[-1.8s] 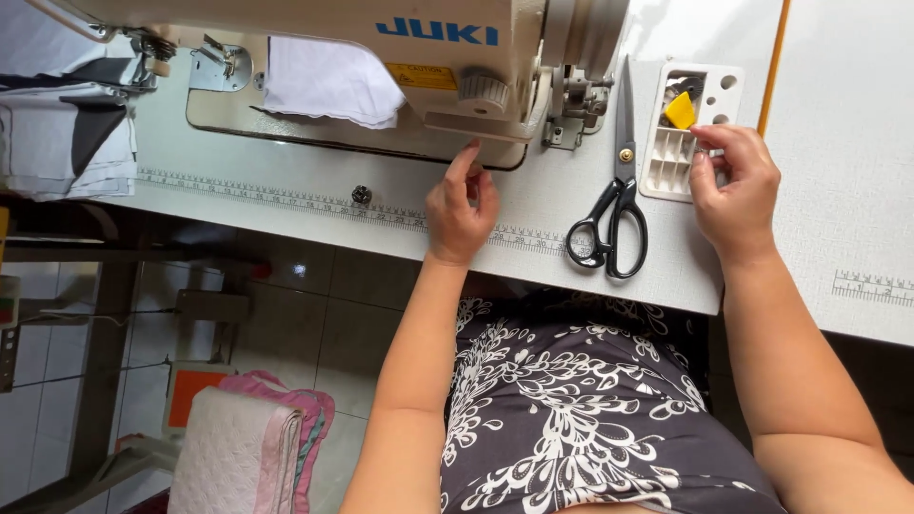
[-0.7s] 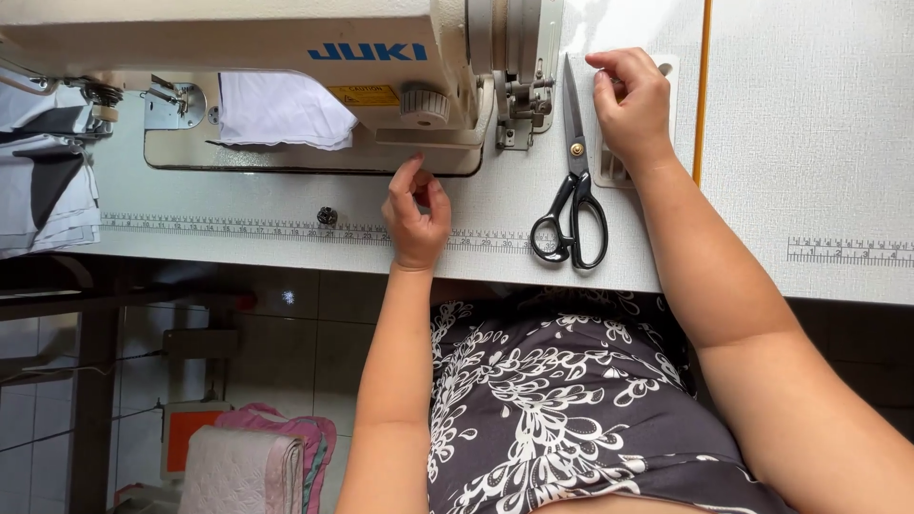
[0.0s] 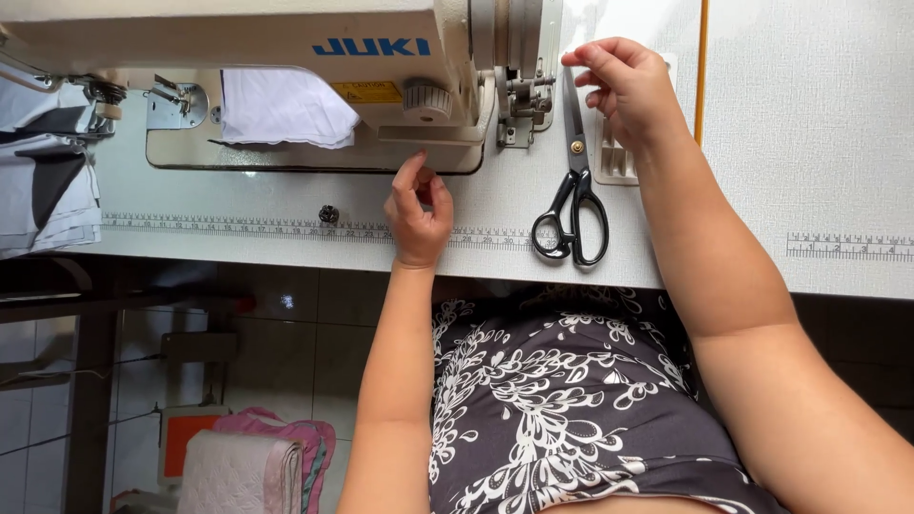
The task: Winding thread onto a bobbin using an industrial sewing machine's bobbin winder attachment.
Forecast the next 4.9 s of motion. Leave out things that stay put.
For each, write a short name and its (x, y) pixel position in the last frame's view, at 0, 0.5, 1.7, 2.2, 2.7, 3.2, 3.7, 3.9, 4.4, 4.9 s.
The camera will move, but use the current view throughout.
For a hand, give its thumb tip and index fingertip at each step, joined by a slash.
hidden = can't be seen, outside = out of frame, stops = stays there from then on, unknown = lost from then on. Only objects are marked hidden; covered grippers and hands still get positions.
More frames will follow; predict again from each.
left hand: (434, 178)/(422, 158) (433, 175)/(421, 154) (432, 178)/(420, 158) (530, 166)/(534, 138) (524, 141)/(515, 124) (519, 120)/(494, 98) (513, 105)/(496, 89) (513, 104)/(494, 84) (511, 108)/(491, 85) (513, 114)/(498, 87)
right hand: (583, 46)/(583, 55) (641, 26)/(640, 19) (549, 87)/(540, 61) (546, 87)/(543, 69) (547, 85)/(543, 70) (548, 84)/(546, 70) (552, 84)/(551, 69) (552, 81)/(552, 70) (551, 86)/(553, 81) (554, 93)/(549, 80)

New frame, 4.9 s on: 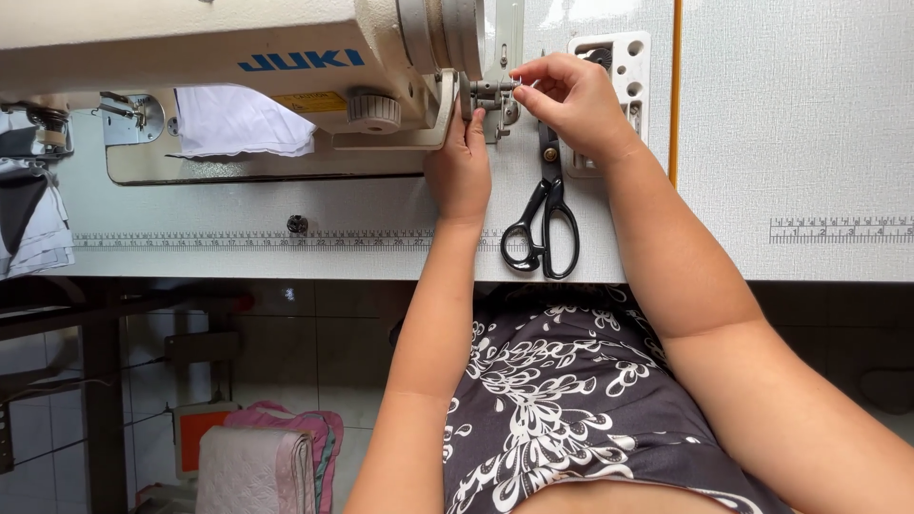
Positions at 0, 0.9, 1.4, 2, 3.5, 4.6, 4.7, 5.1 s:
right hand: (517, 92)/(512, 79) (515, 110)/(501, 85) (511, 106)/(508, 94) (517, 111)/(513, 79) (532, 83)/(499, 81) (535, 117)/(533, 117) (534, 115)/(530, 113) (526, 73)/(527, 72)

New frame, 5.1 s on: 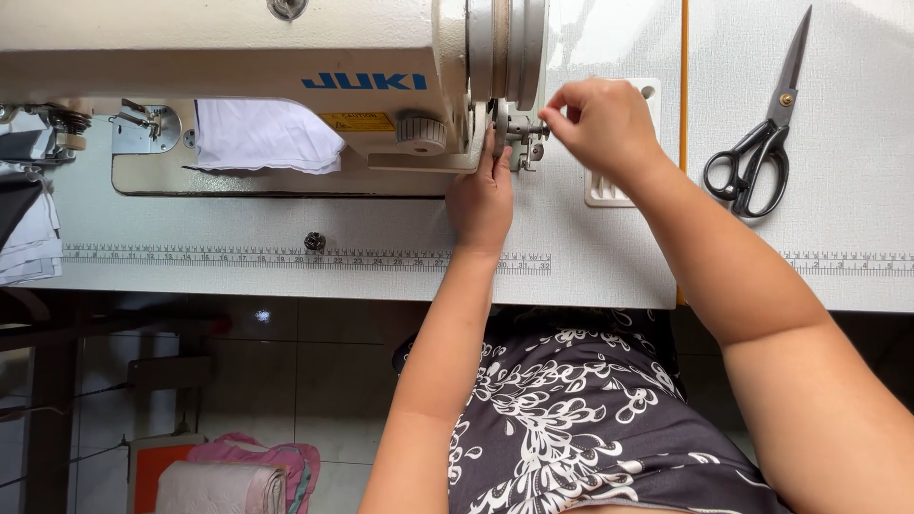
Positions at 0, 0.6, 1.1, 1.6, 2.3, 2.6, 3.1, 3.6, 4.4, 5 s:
right hand: (551, 113)/(551, 112) (543, 110)/(546, 115) (542, 141)/(542, 112) (535, 144)/(533, 125) (537, 142)/(533, 123) (537, 142)/(535, 119) (539, 140)/(536, 121) (551, 155)/(556, 100) (557, 115)/(554, 114) (544, 113)/(548, 119)

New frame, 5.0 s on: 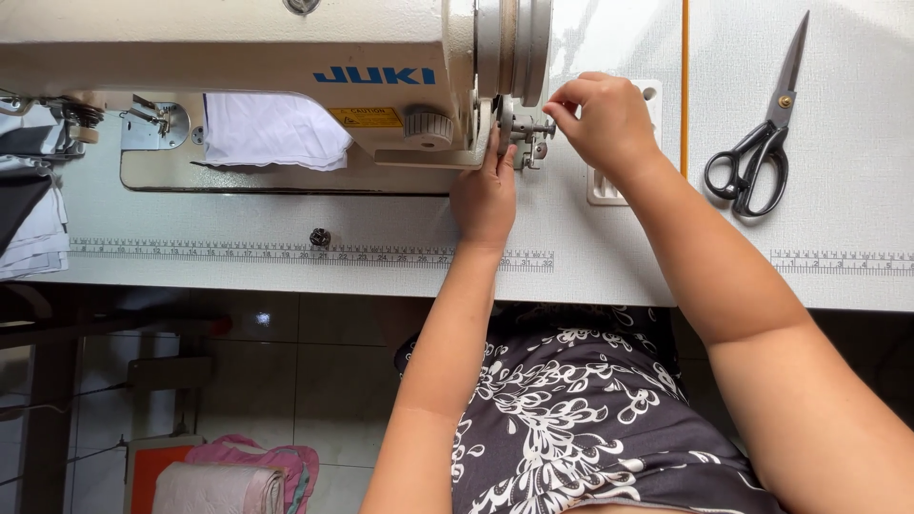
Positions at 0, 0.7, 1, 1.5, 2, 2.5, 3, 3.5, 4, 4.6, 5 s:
left hand: (512, 153)/(498, 126) (512, 151)/(497, 126) (513, 151)/(498, 127) (513, 150)/(496, 125) (512, 150)/(496, 127) (514, 151)/(498, 125) (513, 140)/(495, 121) (511, 131)/(492, 115) (510, 133)/(490, 115) (517, 138)/(492, 120) (526, 139)/(487, 109)
right hand: (549, 109)/(553, 115) (553, 98)/(554, 100) (560, 163)/(562, 166) (565, 146)/(567, 150) (615, 123)/(606, 102) (536, 173)/(539, 161) (530, 155)/(537, 145) (525, 138)/(529, 139) (524, 139)/(533, 153) stops

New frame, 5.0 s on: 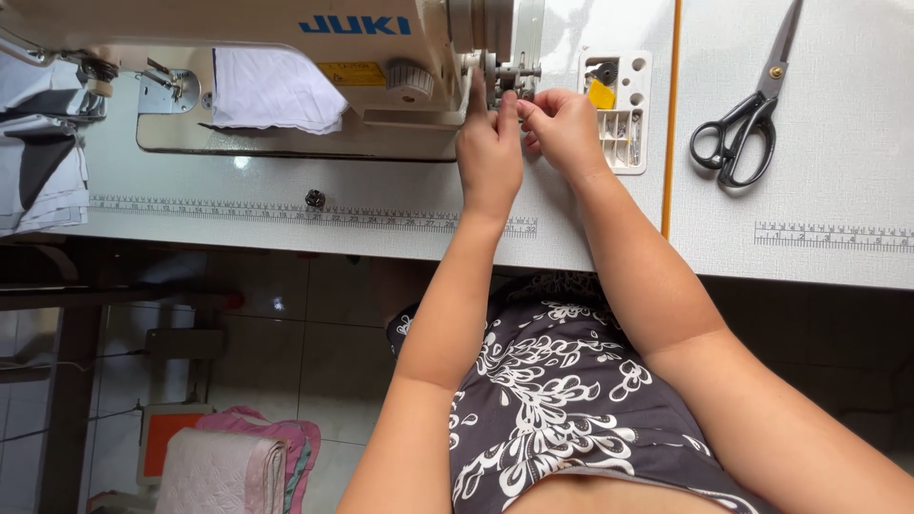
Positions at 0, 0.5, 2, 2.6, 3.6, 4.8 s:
left hand: (510, 98)/(476, 71) (484, 74)/(483, 77) (476, 72)/(473, 85) (484, 85)/(471, 96) (490, 105)/(474, 94) (492, 108)/(480, 100)
right hand: (517, 102)/(529, 119) (518, 103)/(530, 117) (512, 49)/(494, 46) (585, 63)/(570, 42) (515, 118)/(513, 126) (513, 116)/(519, 108)

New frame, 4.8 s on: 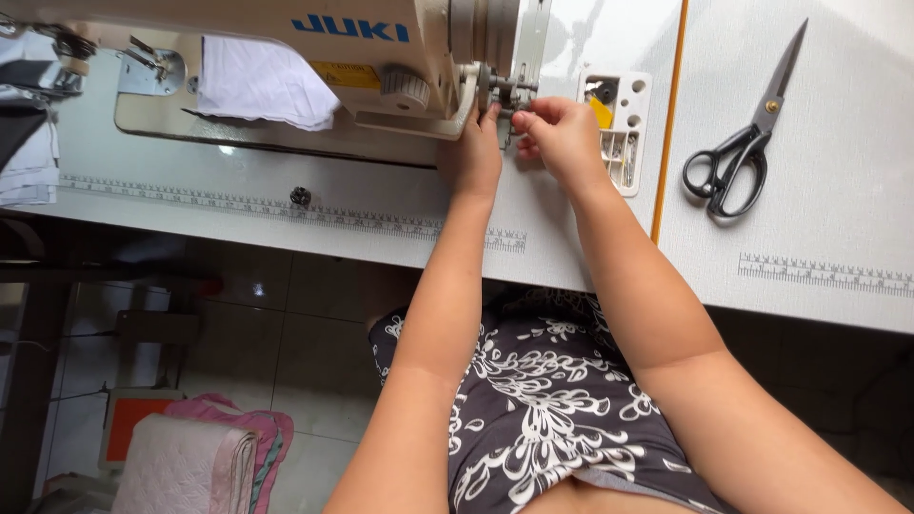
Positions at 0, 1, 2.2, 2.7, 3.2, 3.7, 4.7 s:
left hand: (495, 107)/(483, 98) (497, 123)/(471, 94) (362, 328)/(379, 336) (299, 257)/(253, 246) (264, 178)/(244, 151) (268, 173)/(241, 154) (269, 171)/(236, 152)
right hand: (517, 117)/(523, 109) (517, 112)/(523, 118) (537, 151)/(523, 100) (539, 149)/(528, 102) (543, 147)/(536, 106) (550, 145)/(546, 134) (547, 142)/(543, 131)

